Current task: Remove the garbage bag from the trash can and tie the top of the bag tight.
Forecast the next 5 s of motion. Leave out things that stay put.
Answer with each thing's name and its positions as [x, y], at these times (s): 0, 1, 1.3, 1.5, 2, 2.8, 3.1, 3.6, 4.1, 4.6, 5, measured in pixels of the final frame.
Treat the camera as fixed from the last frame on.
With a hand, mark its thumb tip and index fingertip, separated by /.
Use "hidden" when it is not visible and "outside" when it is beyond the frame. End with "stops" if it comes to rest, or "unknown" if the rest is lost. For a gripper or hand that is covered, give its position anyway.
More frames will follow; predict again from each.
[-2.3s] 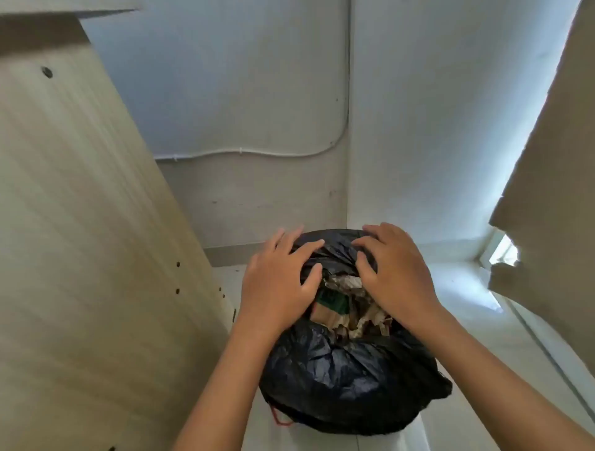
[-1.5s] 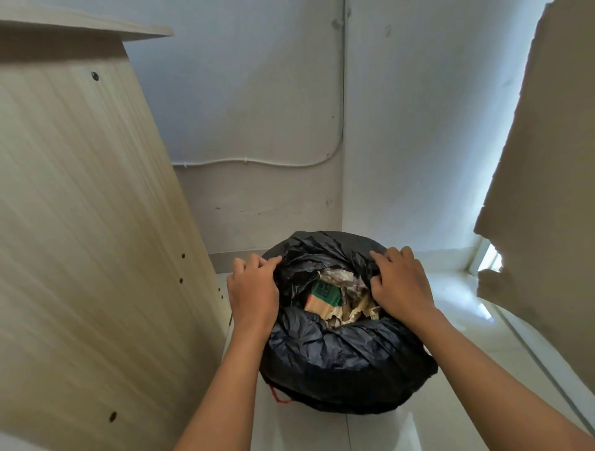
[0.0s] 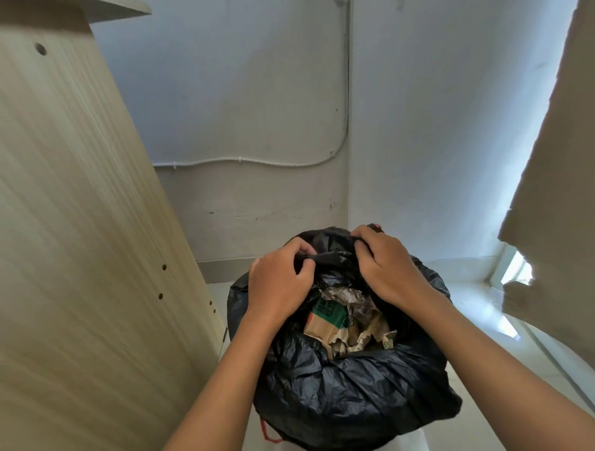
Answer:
black garbage bag with red drawstring: [342, 339] [347, 376] [358, 409] [338, 404] [341, 399] [354, 352] [345, 300] [388, 281] [569, 323] [526, 303] [537, 344]
left hand: [309, 257]/[311, 259] [284, 273]/[280, 263] [277, 359]/[269, 344] [271, 419]/[267, 406] outside/[223, 412] [309, 304]/[288, 287] [296, 204]/[292, 202] [325, 220]/[285, 182] [332, 153]/[330, 40] [408, 224]/[358, 94] [429, 180]/[441, 139]
right hand: [356, 239]/[346, 245] [360, 267]/[381, 271] [386, 359]/[447, 369] [414, 438]/[432, 387] outside [389, 273]/[407, 278] [350, 252]/[365, 245] [484, 202]/[500, 179] [563, 81]/[580, 75] [504, 216]/[557, 159] [524, 143]/[546, 134]

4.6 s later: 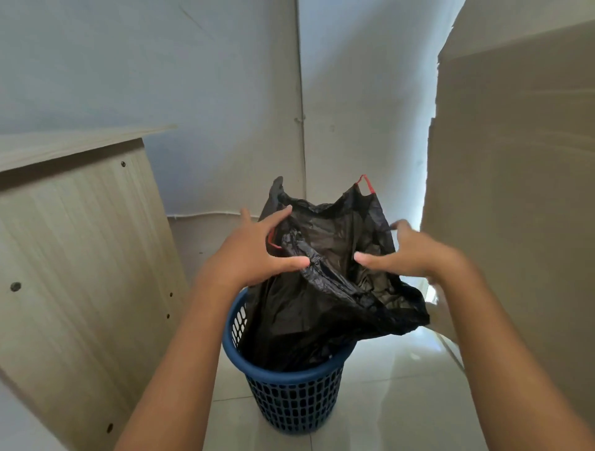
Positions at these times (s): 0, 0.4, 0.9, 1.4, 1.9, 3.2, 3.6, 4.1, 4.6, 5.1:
black garbage bag with red drawstring: [325, 284] [316, 289] [318, 298] [320, 307] [314, 295] [316, 292] [314, 287] [315, 301] stops
left hand: [311, 262]/[294, 205] [320, 244]/[325, 228] [320, 259]/[308, 245] [345, 252]/[341, 238] [293, 213]/[301, 213] [327, 234]/[328, 229] [301, 215]/[302, 212] [307, 237]/[300, 260] [268, 267]/[278, 259] [277, 260]/[278, 248]
right hand: [354, 258]/[389, 230] [353, 231]/[367, 225] [404, 203]/[414, 207] [353, 235]/[371, 225] [390, 227]/[374, 238] [377, 249]/[397, 232] [387, 251]/[363, 243] [379, 266]/[367, 260] [351, 260]/[360, 238] [355, 295]/[322, 248]

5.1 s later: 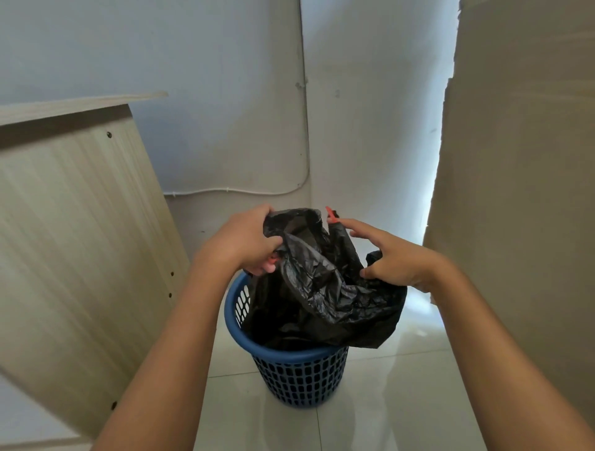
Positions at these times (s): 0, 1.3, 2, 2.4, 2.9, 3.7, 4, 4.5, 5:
black garbage bag with red drawstring: [321, 284] [312, 254] [297, 249] [300, 246] [299, 228] [312, 241] [312, 249] [318, 251] [307, 252]
left hand: [278, 237]/[279, 224] [234, 175]/[272, 140] [231, 127]/[238, 114] [284, 38]/[274, 11] outside [340, 153]/[330, 135] [335, 176]/[329, 173] [340, 164]/[342, 158] [299, 178]/[289, 153]
right hand: [362, 273]/[327, 223] [367, 179]/[369, 61] [327, 116]/[333, 32] [302, 98]/[305, 26] outside [313, 20]/outside [320, 17]/outside outside outside

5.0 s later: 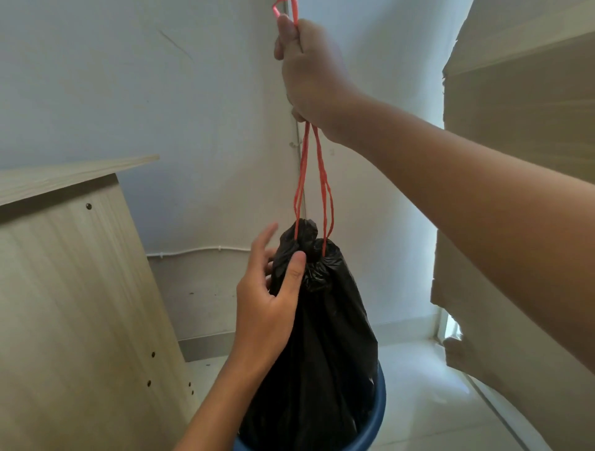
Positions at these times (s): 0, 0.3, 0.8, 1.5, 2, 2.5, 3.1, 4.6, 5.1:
black garbage bag with red drawstring: [318, 349] [314, 356] [311, 348] [324, 345] [330, 368] [311, 426] [313, 394] [311, 378] [324, 409]
left hand: [304, 256]/[291, 227] [309, 280]/[315, 244] [315, 208]/[308, 199] [347, 224]/[343, 223] [315, 249]/[322, 265] [289, 329]/[308, 335] [264, 307]/[277, 300] [255, 317]/[245, 298] [276, 311]/[293, 303]
right hand: [292, 21]/[284, 61] [301, 22]/[294, 59] [290, 7]/[283, 52] [314, 20]/[301, 56] [313, 205]/[326, 211] [295, 335]/[308, 349] [323, 297]/[308, 304] [336, 305]/[337, 292] [320, 306]/[313, 318]

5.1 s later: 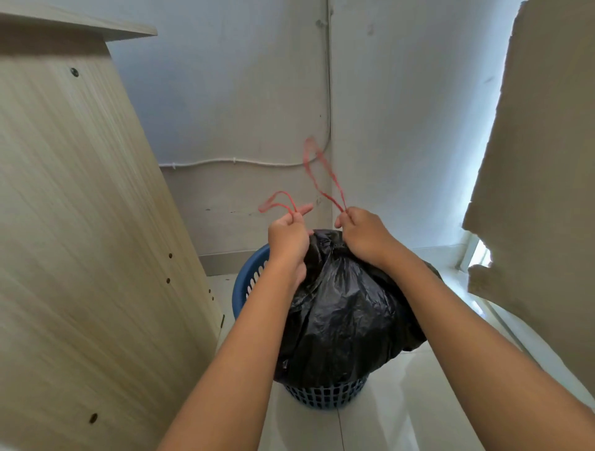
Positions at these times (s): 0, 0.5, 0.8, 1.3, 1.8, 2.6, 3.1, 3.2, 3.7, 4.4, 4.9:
left hand: [294, 215]/[313, 208] [284, 195]/[280, 196] [326, 191]/[324, 187] [334, 229]/[331, 228] [332, 237]/[331, 232] [324, 228]/[326, 230] [319, 226]/[322, 223] [318, 229]/[321, 222] [308, 220]/[311, 223] [319, 210]/[316, 214] [313, 204]/[309, 206]
right hand: [343, 212]/[334, 226] [353, 224]/[348, 225] [331, 230]/[328, 247] [329, 236]/[326, 240] [329, 236]/[334, 230] [329, 226]/[330, 235] [330, 234]/[339, 227] [332, 240]/[342, 236] [334, 239]/[352, 218] [358, 232]/[350, 238] [341, 226]/[336, 234]

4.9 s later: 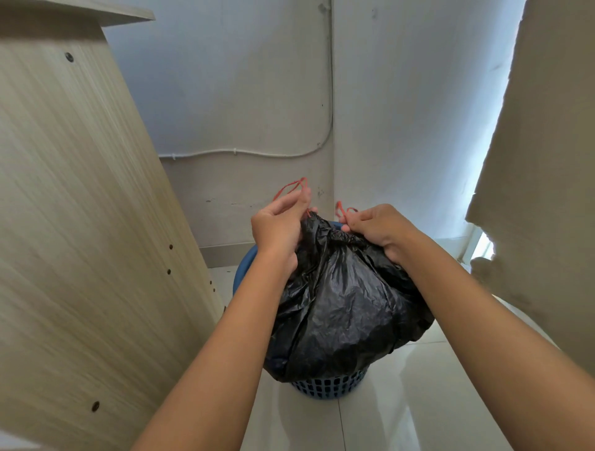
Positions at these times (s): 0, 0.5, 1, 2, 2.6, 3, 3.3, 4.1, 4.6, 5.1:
black garbage bag with red drawstring: [341, 302] [344, 312] [343, 315] [339, 312] [338, 312] [338, 312] [337, 312] [337, 297] [336, 268] [341, 273]
left hand: [314, 195]/[310, 196] [338, 210]/[339, 210] [334, 226]/[334, 226] [318, 219]/[321, 222] [322, 216]/[318, 221] [321, 215]/[320, 218] [322, 218]/[324, 221] [294, 203]/[296, 199] [301, 195]/[308, 191] [305, 188]/[303, 192]
right hand: [343, 217]/[338, 225] [333, 224]/[332, 228] [337, 233]/[345, 215] [327, 223]/[328, 236] [332, 230]/[312, 220] [326, 239]/[313, 218] [319, 216]/[320, 223] [348, 188]/[340, 204] [373, 166]/[373, 167] [360, 196]/[350, 193]

